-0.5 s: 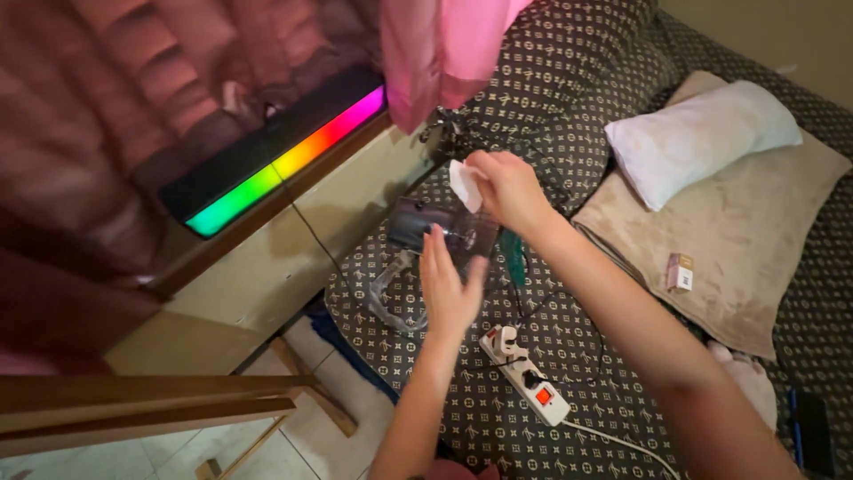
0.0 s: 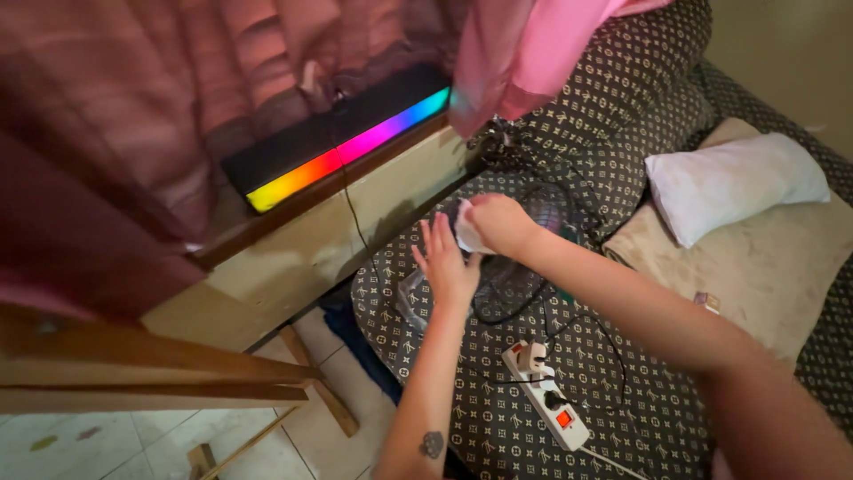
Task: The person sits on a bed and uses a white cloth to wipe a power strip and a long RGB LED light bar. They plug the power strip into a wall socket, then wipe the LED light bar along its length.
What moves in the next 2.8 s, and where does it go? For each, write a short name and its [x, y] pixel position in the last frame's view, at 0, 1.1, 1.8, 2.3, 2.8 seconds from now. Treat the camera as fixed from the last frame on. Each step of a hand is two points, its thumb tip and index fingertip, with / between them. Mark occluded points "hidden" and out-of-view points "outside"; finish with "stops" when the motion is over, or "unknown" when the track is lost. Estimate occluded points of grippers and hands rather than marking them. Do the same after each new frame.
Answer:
white wiping cloth: [468, 229] [458, 222] [498, 205] [489, 237] [504, 220]
left hand: [482, 254]/[443, 215] [486, 251]/[444, 208] [483, 254]/[459, 199] [466, 247]/[461, 196] [477, 252]/[466, 196]
right hand: [477, 229]/[474, 220] [465, 217]/[461, 210] [506, 209]/[499, 202] [500, 239]/[499, 230] [510, 229]/[512, 219]

